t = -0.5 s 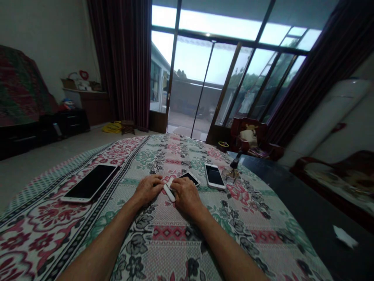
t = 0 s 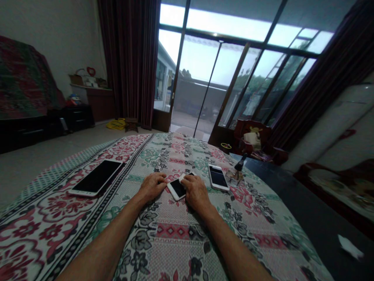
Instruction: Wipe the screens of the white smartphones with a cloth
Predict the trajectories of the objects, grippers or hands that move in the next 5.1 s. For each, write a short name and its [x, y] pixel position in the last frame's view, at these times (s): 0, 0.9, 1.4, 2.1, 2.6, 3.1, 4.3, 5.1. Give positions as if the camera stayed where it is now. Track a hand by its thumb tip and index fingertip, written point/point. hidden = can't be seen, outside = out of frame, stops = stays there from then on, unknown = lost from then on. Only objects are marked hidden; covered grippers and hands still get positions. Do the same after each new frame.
white wiping cloth: [182, 179] [179, 182] [183, 181] [179, 184] [175, 187] [188, 182] [175, 189] [177, 189]
right hand: [185, 185]/[180, 184] [182, 189]/[178, 191] [187, 187]/[182, 189] [184, 190]/[180, 192] [178, 197]/[175, 198] [192, 188]/[188, 189] [178, 200]/[176, 201] [179, 199]/[177, 201]

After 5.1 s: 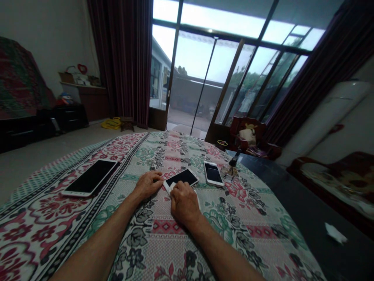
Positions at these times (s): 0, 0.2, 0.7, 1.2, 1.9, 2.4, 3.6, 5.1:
white smartphone: [181, 181] [180, 181] [179, 182] [180, 182] [180, 182] [179, 183] [166, 183] [172, 183]
white wiping cloth: [172, 186] [172, 186] [181, 183] [178, 185] [175, 182] [176, 177] [176, 178] [186, 185]
left hand: [162, 181]/[164, 183] [162, 181]/[164, 184] [162, 181]/[164, 183] [162, 182]/[164, 184] [162, 181]/[164, 183] [162, 182]/[164, 183] [165, 194]/[169, 176] [171, 192]/[177, 182]
right hand: [174, 196]/[173, 198] [175, 195]/[173, 197] [184, 189]/[181, 191] [183, 189]/[180, 191] [178, 189]/[175, 189] [179, 185]/[174, 183] [178, 185]/[175, 187] [191, 193]/[185, 191]

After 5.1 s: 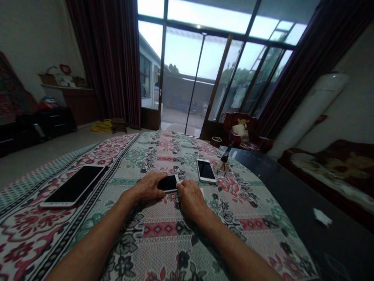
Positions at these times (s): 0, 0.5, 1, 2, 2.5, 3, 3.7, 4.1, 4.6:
white smartphone: [164, 184] [165, 181] [160, 176] [160, 178] [161, 181] [158, 181] [160, 182] [168, 194] [171, 198]
white wiping cloth: [178, 184] [179, 178] [178, 171] [179, 165] [178, 165] [175, 175] [172, 177] [171, 181] [179, 174]
left hand: [163, 193]/[169, 183] [165, 190]/[170, 173] [161, 186]/[164, 166] [157, 186]/[168, 166] [165, 183]/[167, 167] [165, 183]/[162, 170] [169, 181]/[163, 176] [157, 185]/[162, 182] [156, 211]/[181, 188]
right hand: [183, 193]/[178, 191] [185, 180]/[175, 176] [184, 175]/[174, 167] [185, 169]/[175, 157] [183, 172]/[173, 159] [180, 178]/[172, 167] [176, 180]/[168, 173] [178, 182]/[170, 182] [186, 177]/[179, 178]

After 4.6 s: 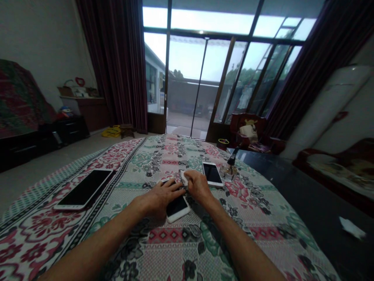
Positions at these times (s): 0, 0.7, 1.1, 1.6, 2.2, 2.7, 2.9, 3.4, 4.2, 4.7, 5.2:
white smartphone: [176, 203] [166, 190] [162, 182] [156, 183] [158, 184] [157, 186] [155, 181] [159, 185] [162, 183] [152, 182] [157, 178]
white wiping cloth: [184, 178] [186, 174] [179, 172] [173, 172] [172, 173] [173, 174] [163, 182] [175, 174] [179, 170] [173, 215] [173, 215]
left hand: [161, 216]/[186, 192] [167, 203]/[173, 181] [162, 187]/[169, 174] [163, 184]/[168, 170] [163, 182]/[169, 169] [164, 182]/[170, 169] [161, 177]/[167, 165] [163, 186]/[171, 170] [165, 186]/[172, 172] [164, 168]/[158, 164] unknown
right hand: [191, 181]/[184, 182] [193, 178]/[184, 171] [188, 175]/[179, 168] [181, 178]/[171, 172] [180, 179]/[169, 170] [179, 181]/[168, 173] [172, 190]/[160, 183] [184, 176]/[173, 169] [187, 177]/[176, 171] [172, 188]/[163, 183] [162, 193]/[159, 173]

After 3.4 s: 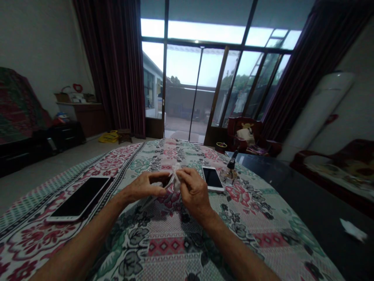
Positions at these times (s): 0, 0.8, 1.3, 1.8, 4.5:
white smartphone: [160, 191] [163, 189] [152, 189] [158, 184] [214, 178]
white wiping cloth: [176, 180] [180, 175] [172, 224] stops
left hand: [164, 192]/[171, 175] [166, 193]/[172, 177] [164, 173]/[158, 169] unknown
right hand: [185, 182]/[174, 175] [188, 182]/[177, 176] [173, 194]/[163, 189] [162, 200]/[159, 178] [222, 189]/[220, 180]

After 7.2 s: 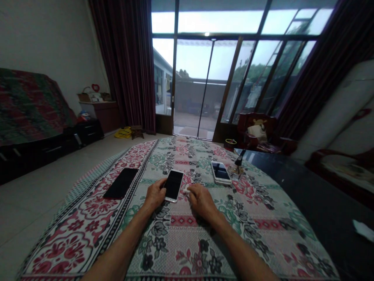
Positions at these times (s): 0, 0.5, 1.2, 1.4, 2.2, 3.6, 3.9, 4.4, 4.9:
white wiping cloth: [187, 190] [184, 184] [181, 176] [181, 176] [181, 171] [180, 181] [180, 169] [181, 185] [183, 169]
large white smartphone: [173, 185] [181, 188] [180, 189] [180, 188] [183, 183] stops
left hand: [163, 190]/[170, 179] [178, 199]/[175, 189] [181, 203]/[175, 191] [181, 203]/[175, 192] [186, 196]/[178, 188] [183, 196]/[178, 189] stops
right hand: [191, 193]/[186, 194] [187, 189]/[182, 185] [181, 180]/[178, 182] [182, 177]/[179, 180] [181, 173]/[178, 175] [183, 182]/[179, 184] [181, 169]/[178, 172] [184, 187]/[179, 188] [184, 170]/[181, 172]

